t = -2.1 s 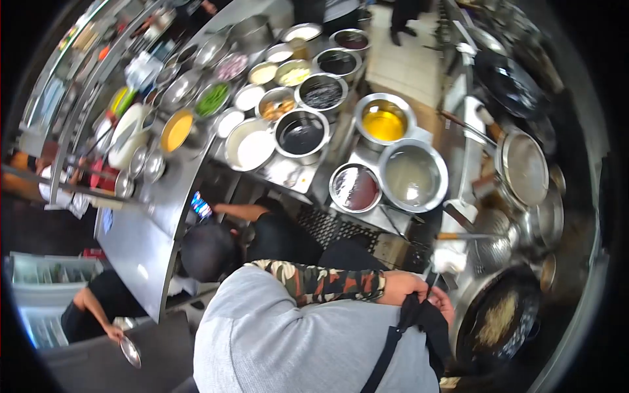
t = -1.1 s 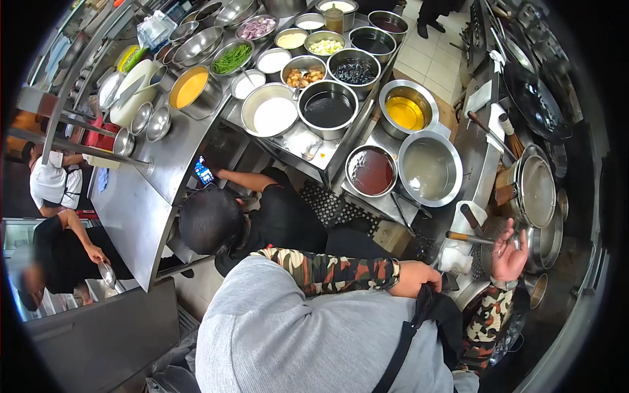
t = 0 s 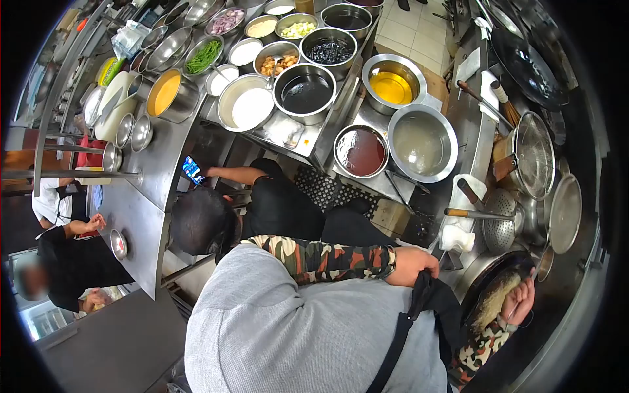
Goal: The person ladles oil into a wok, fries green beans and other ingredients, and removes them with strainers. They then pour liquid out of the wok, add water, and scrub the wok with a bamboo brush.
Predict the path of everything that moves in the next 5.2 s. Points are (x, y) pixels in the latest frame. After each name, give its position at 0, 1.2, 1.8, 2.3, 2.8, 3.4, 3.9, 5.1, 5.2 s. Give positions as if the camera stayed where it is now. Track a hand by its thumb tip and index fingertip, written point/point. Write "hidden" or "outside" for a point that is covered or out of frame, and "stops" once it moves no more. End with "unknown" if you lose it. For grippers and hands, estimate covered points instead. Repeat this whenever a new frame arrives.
fine-mesh skimmer with metal handle: (564, 214) (515, 363) (513, 389) (502, 385) (509, 338) (523, 327) (513, 307) (521, 314) (516, 310)
bunch of green beans: hidden hidden hidden hidden hidden (520, 304) (499, 292) hidden hidden
left hand: (426, 281)/(434, 274) (427, 291)/(432, 286) (443, 301)/(447, 297) (445, 298)/(450, 295) (440, 305)/(448, 299) (438, 306)/(443, 300) (436, 308)/(443, 302) (431, 290)/(434, 283) (431, 290)/(434, 282)
right hand: (531, 281)/(533, 266) (479, 383)/(473, 386) (461, 392)/(465, 389) (450, 383)/(453, 383) (463, 349)/(464, 346) (466, 357)/(467, 355) (454, 358)/(456, 352) (469, 357)/(473, 353) (469, 355)/(473, 351)

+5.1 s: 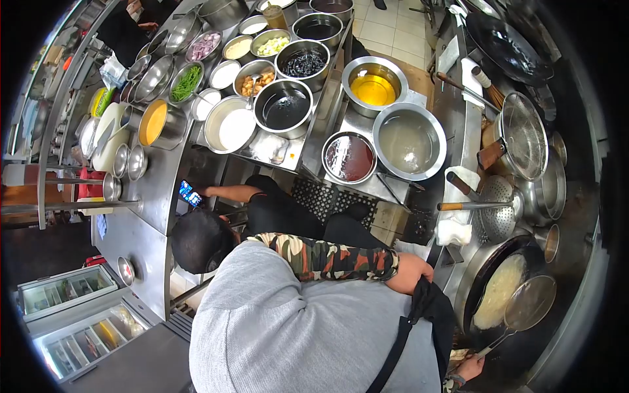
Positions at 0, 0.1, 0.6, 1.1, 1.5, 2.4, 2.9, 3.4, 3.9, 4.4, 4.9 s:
fine-mesh skimmer with metal handle: (530, 303) (523, 299) (521, 297) (529, 291) (523, 294) (527, 323) (532, 329) (518, 303) (537, 312) (536, 330) (510, 322)
left hand: (423, 291)/(426, 283) (422, 290)/(426, 282) (424, 296)/(427, 284) (423, 297)/(428, 286) (423, 298)/(428, 287) (425, 289)/(426, 282) (422, 303)/(429, 290) (416, 310)/(427, 301) (398, 280)/(406, 279) (368, 299)/(385, 292) (375, 302)/(384, 299)
right hand: (478, 353)/(482, 348) (478, 351)/(482, 346) (472, 358)/(480, 352) (475, 349)/(479, 344) (476, 349)/(480, 344) (476, 362)/(479, 358) (474, 362)/(476, 357) (466, 337)/(469, 333) (464, 363)/(470, 357) (470, 375)/(473, 369) (459, 354)/(460, 352)

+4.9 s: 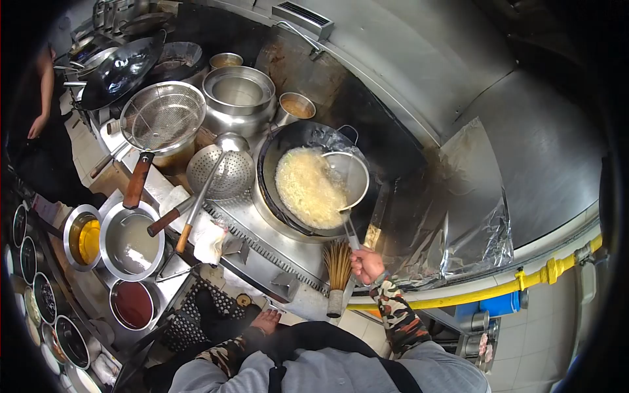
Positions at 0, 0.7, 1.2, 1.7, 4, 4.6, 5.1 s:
fine-mesh skimmer with metal handle: (342, 181) (346, 156) (347, 161) (381, 166) (317, 154) (352, 170) (325, 166)
left hand: (277, 323)/(279, 312) (276, 325)/(275, 315) (278, 327)/(275, 312) (283, 327)/(277, 314) (194, 308)/(190, 283) (227, 329)/(222, 317) (221, 333)/(218, 320)
right hand: (356, 250)/(355, 249) (379, 251)/(374, 249) (376, 250)/(371, 250) (405, 250)/(403, 251) (339, 243)/(342, 239) (366, 237)/(369, 238) (359, 227)/(360, 227)

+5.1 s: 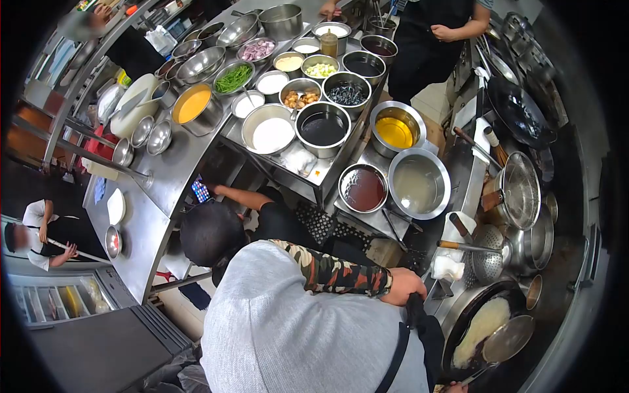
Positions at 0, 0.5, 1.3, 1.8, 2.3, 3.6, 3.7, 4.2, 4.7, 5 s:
fine-mesh skimmer with metal handle: (508, 339) (502, 332) (500, 336) (501, 364) (501, 368) (504, 336) (502, 340) (506, 351) (497, 355) (501, 351)
left hand: (415, 303)/(421, 297) (420, 296)/(426, 291) (423, 305)/(428, 300) (422, 306)/(434, 303) stops
right hand: (464, 378)/(461, 379) (448, 386)/(448, 382) (452, 378)/(456, 374) (452, 392)/(452, 388) outside/(447, 392) (454, 380)/(454, 376) (453, 379)/(453, 376) (457, 376)/(457, 372) (450, 382)/(450, 378) (449, 382)/(449, 378)

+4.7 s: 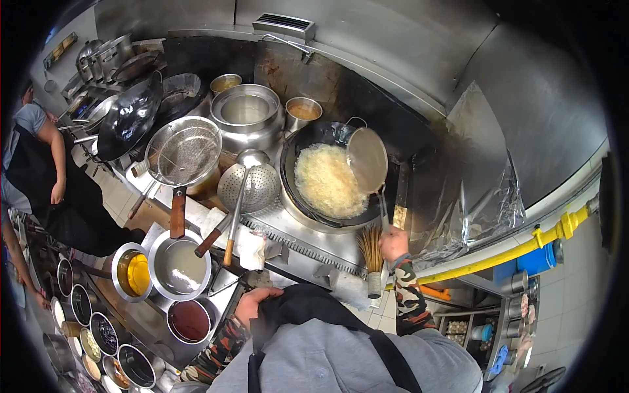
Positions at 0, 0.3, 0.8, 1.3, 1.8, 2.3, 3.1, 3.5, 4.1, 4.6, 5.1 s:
fine-mesh skimmer with metal handle: (367, 160) (362, 155) (345, 157) (344, 168) (347, 161) (342, 170) (337, 179) stops
left hand: (279, 309)/(279, 292) (280, 310)/(279, 292) (280, 310)/(279, 293) (278, 308)/(277, 293) (306, 311)/(304, 294) (331, 323)/(329, 309) (342, 312)/(347, 304) (368, 325)/(367, 314) (390, 373)/(382, 370) outside outside
right hand: (385, 232)/(380, 234) (385, 235)/(380, 235) (382, 242)/(378, 244) (379, 244)/(376, 243) (384, 238)/(380, 238) (381, 243)/(392, 227) (381, 368)/(377, 363) (409, 321)/(407, 323) (364, 303)/(362, 302) (340, 338)/(336, 334) (341, 343)/(337, 336)

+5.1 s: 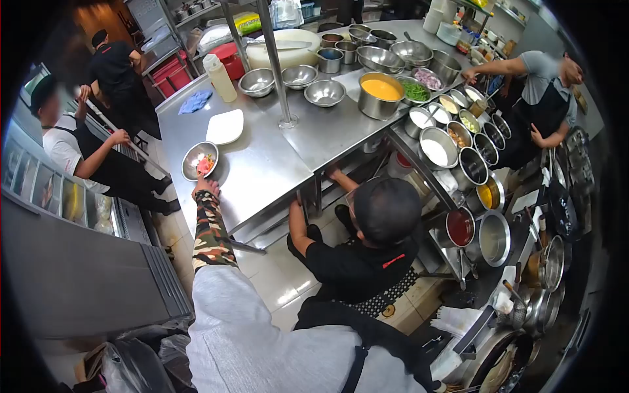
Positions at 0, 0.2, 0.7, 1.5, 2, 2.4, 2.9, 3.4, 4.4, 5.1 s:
small steel bowl of chopped aromatics: (200, 161) (201, 163) (352, 159) (512, 324) (529, 273) (527, 265) (522, 285) (505, 309) (494, 341) (494, 341)
left hand: (199, 172)/(207, 178) (200, 173)/(204, 175) (319, 182)/(320, 187) (515, 259)/(513, 257) (454, 134)/(449, 134) (457, 138)/(452, 139) (470, 139)/(463, 139) (519, 295)/(522, 297) (509, 305)/(511, 306) (513, 295)/(514, 296)
right hand: (406, 350)/(408, 348) (405, 355)/(408, 352) (457, 331)/(457, 326) (507, 342)/(503, 350) (530, 292)/(528, 299) (532, 282)/(530, 290) (525, 304)/(521, 309) (504, 326)/(498, 328) (480, 346)/(477, 340) outside

